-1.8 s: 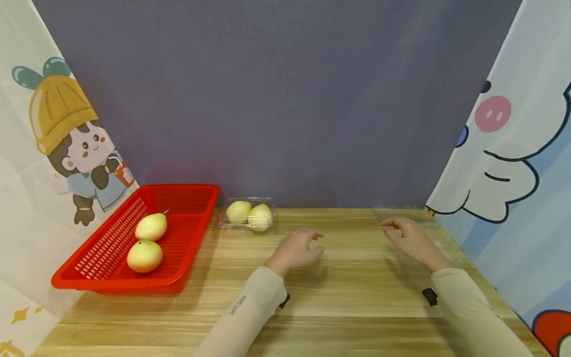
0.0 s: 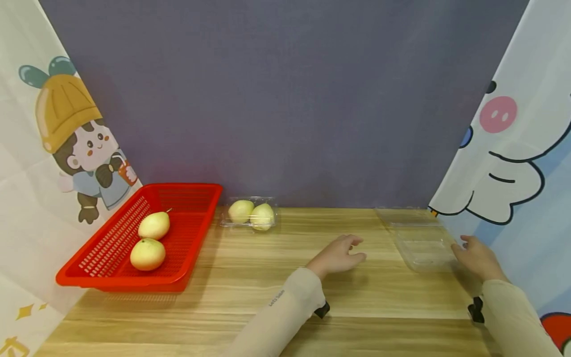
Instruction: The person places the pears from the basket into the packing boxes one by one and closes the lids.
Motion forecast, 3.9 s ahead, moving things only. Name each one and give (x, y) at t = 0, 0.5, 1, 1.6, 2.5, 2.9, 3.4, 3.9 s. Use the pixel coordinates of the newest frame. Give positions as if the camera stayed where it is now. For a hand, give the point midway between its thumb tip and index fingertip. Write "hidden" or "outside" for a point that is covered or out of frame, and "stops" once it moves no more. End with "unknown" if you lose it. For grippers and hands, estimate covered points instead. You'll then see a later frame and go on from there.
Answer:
clear plastic clamshell box: (420, 239) (418, 239) (411, 240) (399, 239) (385, 239) (379, 238) (367, 236) (354, 236)
left hand: (370, 249) (372, 249) (374, 248) (378, 250) (372, 250) (365, 248) (350, 247) (336, 247)
right hand: (466, 242) (466, 245) (459, 247) (446, 245) (430, 245) (423, 243) (408, 240) (395, 242)

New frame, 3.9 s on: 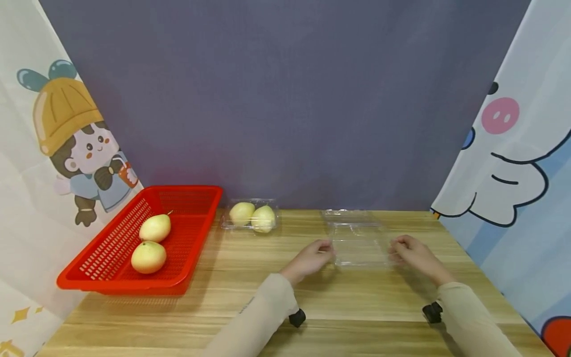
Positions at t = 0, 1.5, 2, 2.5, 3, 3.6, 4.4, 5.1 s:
clear plastic clamshell box: (356, 238) (323, 239) (314, 238) stops
left hand: (337, 249) (300, 249) (290, 249) (287, 252) (288, 252) (287, 251) (285, 248) (264, 232)
right hand: (397, 245) (360, 245) (350, 245) stops

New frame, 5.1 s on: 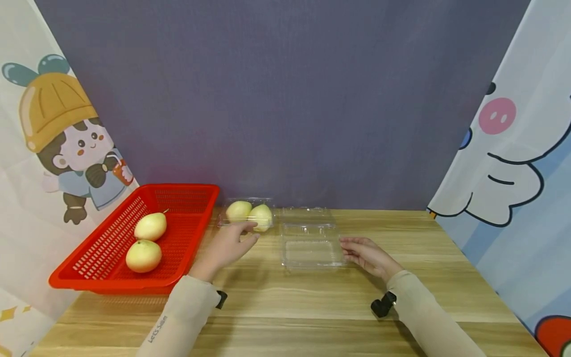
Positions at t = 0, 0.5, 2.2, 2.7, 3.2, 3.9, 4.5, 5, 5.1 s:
round yellow pear: (143, 256) (143, 256) (143, 256) (143, 257) (151, 252) (161, 246) (167, 243) stops
left hand: (261, 231) (236, 223) (148, 243) (131, 249) unknown

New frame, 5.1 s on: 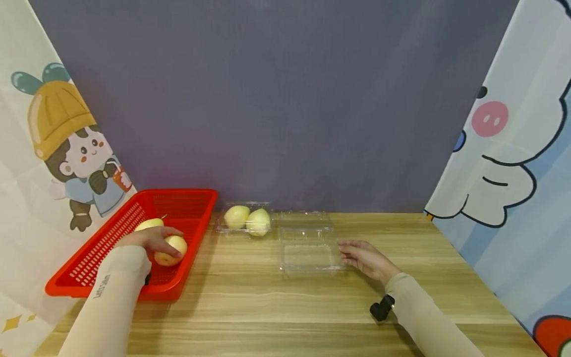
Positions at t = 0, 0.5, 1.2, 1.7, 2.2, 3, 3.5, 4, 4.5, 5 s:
round yellow pear: (170, 250) (170, 251) (167, 242) (165, 232) (168, 224) (187, 221) (206, 221) (228, 220) (251, 225) (279, 232)
left hand: (180, 247) (182, 248) (179, 240) (177, 230) (180, 220) (199, 218) (216, 217) (238, 220) (262, 225) (290, 231)

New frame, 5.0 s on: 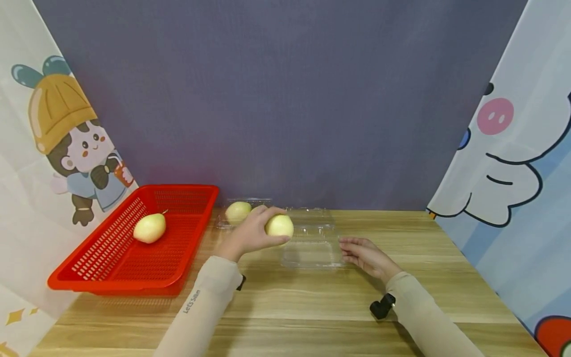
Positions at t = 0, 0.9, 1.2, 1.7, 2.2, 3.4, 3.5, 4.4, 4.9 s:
round yellow pear: (279, 229) (315, 239) (319, 241) (324, 248) stops
left hand: (290, 228) (326, 236) (330, 240) (337, 246) (338, 247) (335, 242) (334, 241) (317, 234) (297, 215)

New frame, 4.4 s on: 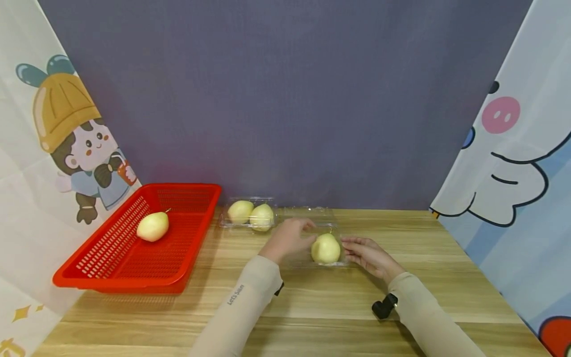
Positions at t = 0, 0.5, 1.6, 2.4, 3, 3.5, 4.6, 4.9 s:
oval yellow pear with stem: (153, 227) (153, 227) (153, 227) (153, 227) (153, 227) (159, 224) (160, 234) (160, 239)
left hand: (320, 233) (299, 214) (238, 195) (188, 208) (171, 218) (165, 225) (164, 235) (163, 229)

